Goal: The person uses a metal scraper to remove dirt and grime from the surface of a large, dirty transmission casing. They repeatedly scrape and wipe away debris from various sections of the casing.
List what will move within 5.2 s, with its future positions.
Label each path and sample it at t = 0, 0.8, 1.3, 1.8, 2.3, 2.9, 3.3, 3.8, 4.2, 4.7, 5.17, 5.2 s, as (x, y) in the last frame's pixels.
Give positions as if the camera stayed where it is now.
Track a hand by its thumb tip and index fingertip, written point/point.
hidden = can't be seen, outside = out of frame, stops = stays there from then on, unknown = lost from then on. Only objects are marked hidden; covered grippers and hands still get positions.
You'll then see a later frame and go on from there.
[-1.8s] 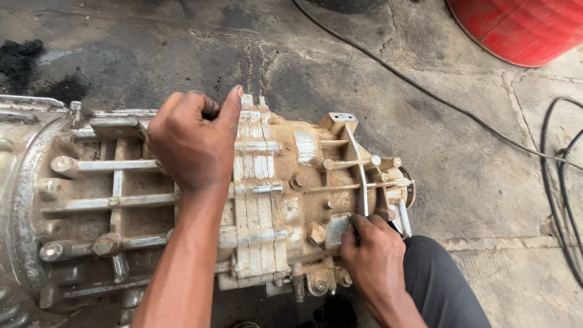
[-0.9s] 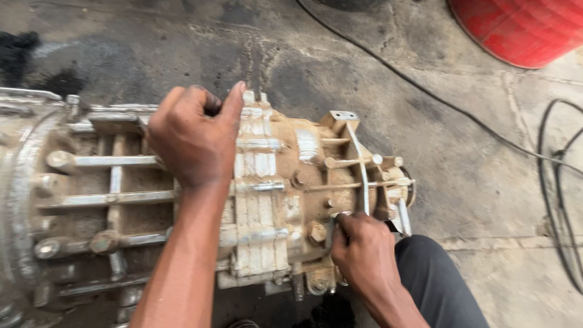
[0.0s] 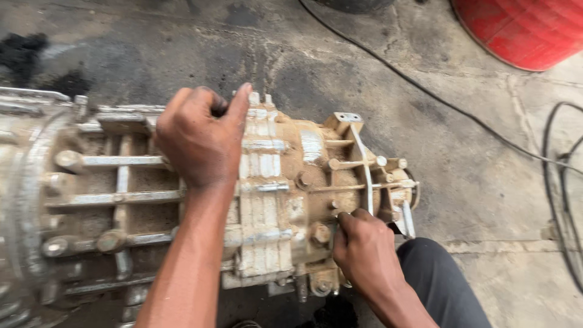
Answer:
flat metal scraper blade: (341, 227) (369, 240) (413, 295) (446, 317) (437, 289) (438, 289) (440, 293) (420, 303) (401, 311) (398, 307) (390, 313) (390, 314)
left hand: (243, 89)/(226, 109) (247, 91)/(228, 110) (252, 78)/(225, 87) unknown
right hand: (348, 229)/(350, 231) (363, 242)/(358, 233) (439, 278)/(431, 274) (470, 302)/(451, 288) (451, 326)/(432, 315) (457, 315)/(444, 304) (452, 314)/(439, 305) (424, 327)/(416, 313) outside/(394, 323) (429, 321)/(427, 316) outside/(396, 309) outside/(397, 305)

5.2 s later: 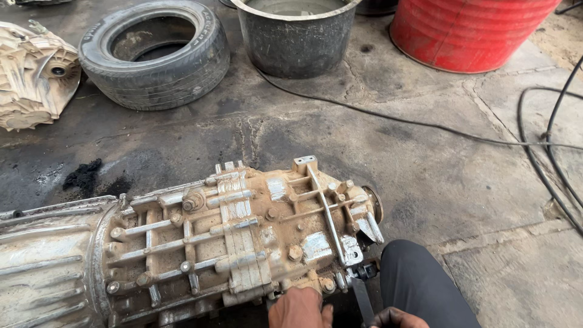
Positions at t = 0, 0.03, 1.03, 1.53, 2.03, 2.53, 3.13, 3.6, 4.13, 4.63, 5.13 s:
flat metal scraper blade: (363, 302) (361, 301) (334, 263) (329, 262) (326, 265) (339, 266) (327, 268) (326, 275) (326, 266) (304, 274) (328, 266)
left hand: (319, 308)/(311, 300) (313, 308)/(308, 295) (183, 218)/(164, 228) (181, 223)/(161, 230) (180, 225)/(159, 232) (179, 226)/(158, 233) (182, 224)/(164, 231) stops
right hand: (370, 314)/(369, 297) (368, 312)/(367, 294) (341, 285)/(343, 276) (336, 280)/(337, 271) (338, 285)/(337, 272) (341, 289)/(342, 273) (336, 291)/(338, 278) (327, 290)/(330, 279) (322, 295)/(323, 280) (321, 295)/(320, 282) (332, 277)/(334, 267)

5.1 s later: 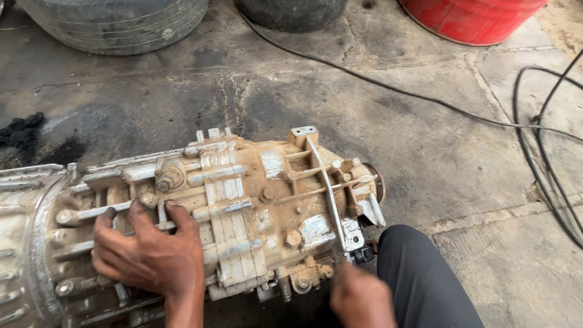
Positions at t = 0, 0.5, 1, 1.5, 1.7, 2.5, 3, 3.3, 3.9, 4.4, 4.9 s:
flat metal scraper blade: (337, 261) (331, 255) (343, 253) (333, 250) (333, 249) (334, 250) (329, 248) (337, 241) (335, 245) (336, 240) (330, 242)
right hand: (341, 273)/(342, 261) (344, 269)/(346, 275) (341, 269)/(346, 275) (339, 267)/(343, 268) (342, 266)/(344, 265) (340, 260)/(342, 266) (341, 261)/(341, 265) (337, 255)/(338, 260) (338, 259)/(341, 260) (336, 256)/(339, 260) (336, 253)/(339, 260)

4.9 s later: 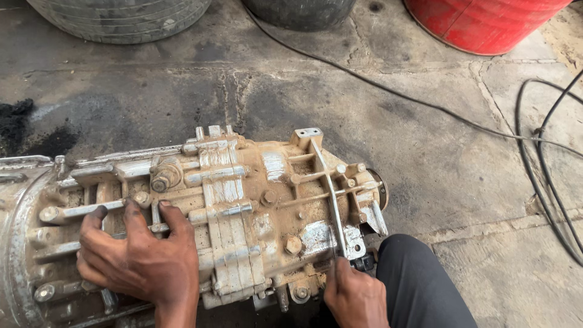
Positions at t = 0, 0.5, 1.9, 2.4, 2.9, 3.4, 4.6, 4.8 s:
flat metal scraper blade: (332, 250) (331, 250) (336, 248) (330, 247) (338, 242) (327, 255) (341, 220) (333, 219)
right hand: (338, 261)/(340, 269) (335, 259)/(338, 262) (333, 257)/(337, 256) (333, 258)/(337, 257) (335, 257)/(338, 255) (334, 258)/(336, 259) (364, 236)/(352, 226) (353, 227)/(343, 218)

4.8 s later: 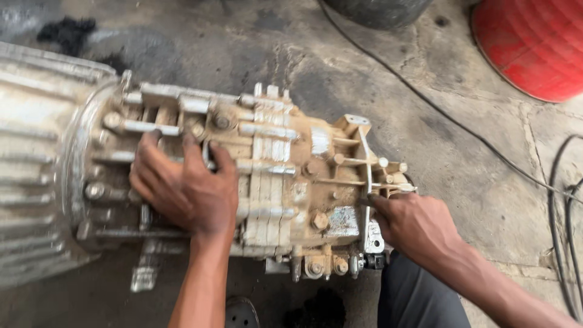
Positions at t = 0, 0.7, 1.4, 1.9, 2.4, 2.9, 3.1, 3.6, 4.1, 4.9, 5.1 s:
flat metal scraper blade: (366, 202) (369, 208) (355, 242) (363, 239) (346, 240) (352, 233) (341, 236) (342, 256) (329, 246) (341, 224) (341, 223)
right hand: (385, 214)/(375, 205) (382, 208)/(384, 219) (356, 257)/(364, 261) (357, 249)/(363, 259) (349, 241)/(350, 248) (349, 242)/(352, 229) (342, 243)/(341, 234) (341, 258)/(339, 244) (325, 261)/(326, 244) (342, 231)/(344, 216) (341, 230)/(342, 219)

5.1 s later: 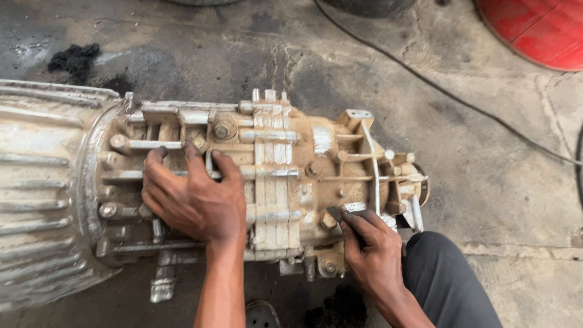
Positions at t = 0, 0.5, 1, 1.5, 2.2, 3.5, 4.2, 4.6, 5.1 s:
flat metal scraper blade: (343, 221) (340, 221) (356, 227) (344, 227) (338, 226) (338, 221) (336, 217) (339, 222) (338, 212)
right hand: (343, 228)/(344, 217) (344, 227)/(335, 214) (353, 231)/(354, 218) (344, 234)/(340, 214) (336, 225)/(334, 214) (341, 227)/(341, 216) (341, 227)/(337, 215) (348, 223)/(339, 210) (350, 224)/(337, 203)

